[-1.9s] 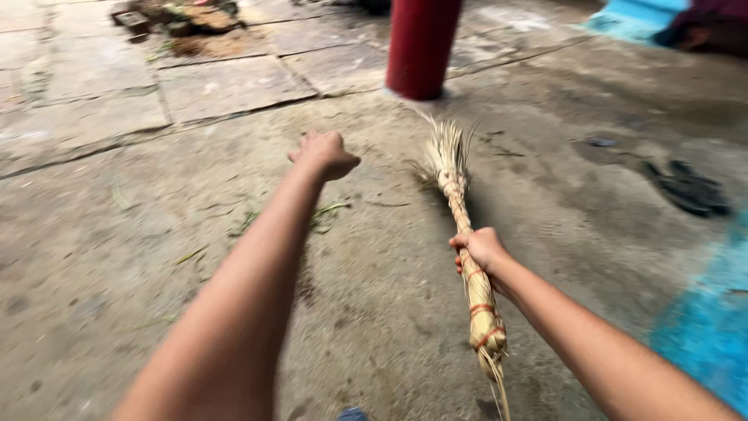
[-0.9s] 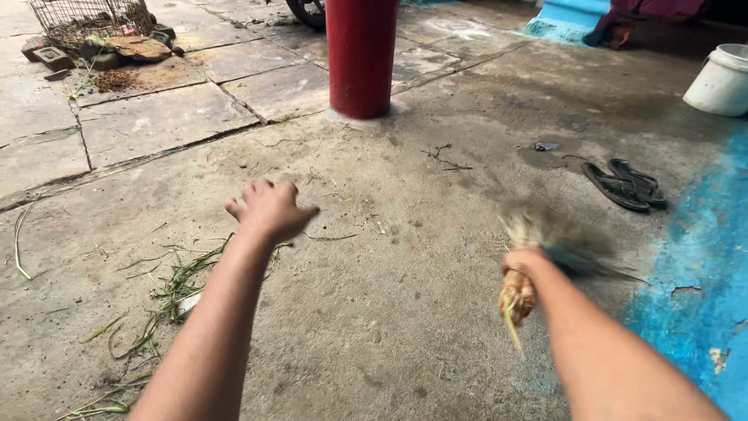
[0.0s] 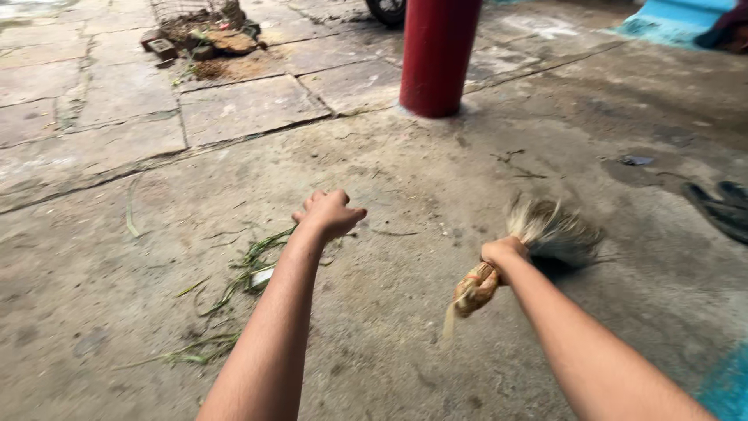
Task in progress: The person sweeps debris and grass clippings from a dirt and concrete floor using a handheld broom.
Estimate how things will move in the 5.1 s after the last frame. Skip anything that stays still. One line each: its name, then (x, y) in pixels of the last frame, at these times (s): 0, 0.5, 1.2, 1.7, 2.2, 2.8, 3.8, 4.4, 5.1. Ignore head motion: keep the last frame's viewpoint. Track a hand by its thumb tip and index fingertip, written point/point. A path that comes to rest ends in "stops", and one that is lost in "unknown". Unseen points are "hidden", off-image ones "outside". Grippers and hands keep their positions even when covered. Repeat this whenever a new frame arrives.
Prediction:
straw hand broom: (514, 248) (424, 188) (517, 129) (591, 115) (652, 92) (636, 84) (459, 110) (431, 129) (412, 139)
left hand: (362, 214)/(343, 203) (343, 214)/(329, 200) (362, 198)/(349, 181) (417, 143)/(416, 140) (491, 140)/(491, 132) (528, 119)/(528, 104) (347, 160)/(339, 148) (345, 164)/(336, 152) (370, 165)/(361, 154)
right hand: (486, 253)/(502, 248) (413, 197)/(419, 197) (483, 163)/(490, 165) (557, 167)/(561, 170) (629, 143)/(636, 145) (630, 133)/(636, 128) (451, 131)/(456, 130) (409, 168)/(414, 171) (456, 151)/(460, 131)

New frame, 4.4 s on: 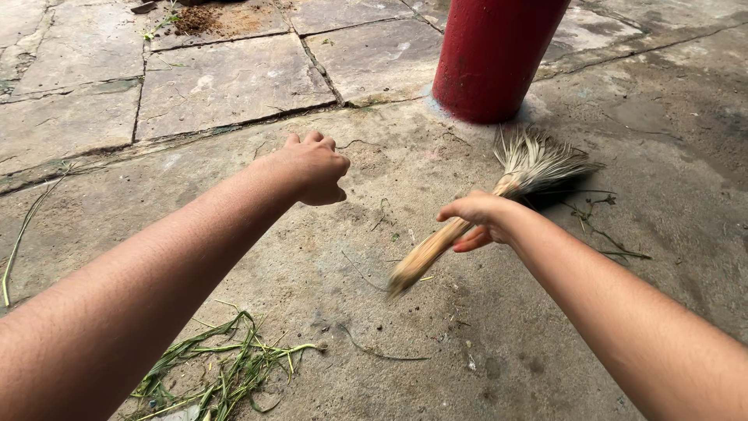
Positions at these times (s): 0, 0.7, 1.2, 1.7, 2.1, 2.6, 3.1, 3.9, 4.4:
straw hand broom: (485, 207) (441, 221) stops
left hand: (341, 203)/(336, 177) (379, 210)/(373, 186) (405, 206)/(391, 192) (364, 216)/(345, 198) (364, 189)/(351, 176) (380, 201)/(369, 189) (390, 189)/(374, 162) (393, 168)/(374, 135) (402, 177)/(400, 165)
right hand: (442, 217)/(451, 219) (525, 211)/(540, 176) (556, 222)/(569, 214) (536, 203)/(550, 177) (530, 198)/(547, 166) (547, 198)/(568, 162) (572, 165)/(628, 102) (578, 164)/(614, 145) (563, 226)/(572, 215)

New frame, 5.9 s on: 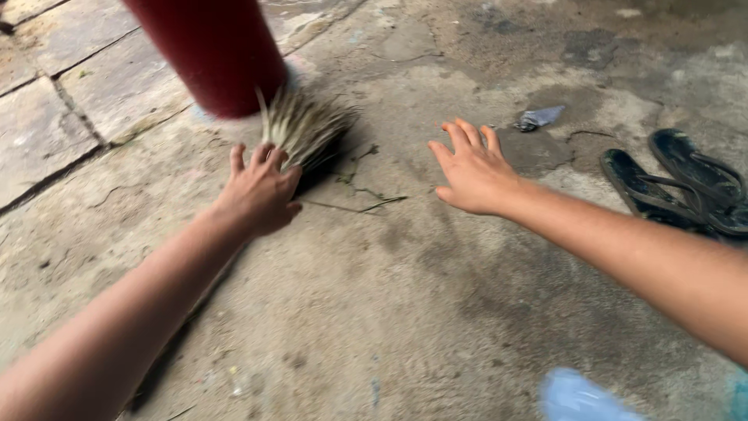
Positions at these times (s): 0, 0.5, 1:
left hand: (298, 206)/(293, 172) (389, 211)/(390, 181) (508, 164)/(514, 139)
right hand: (441, 193)/(435, 143) (548, 217)/(553, 182) (706, 211)/(708, 188)

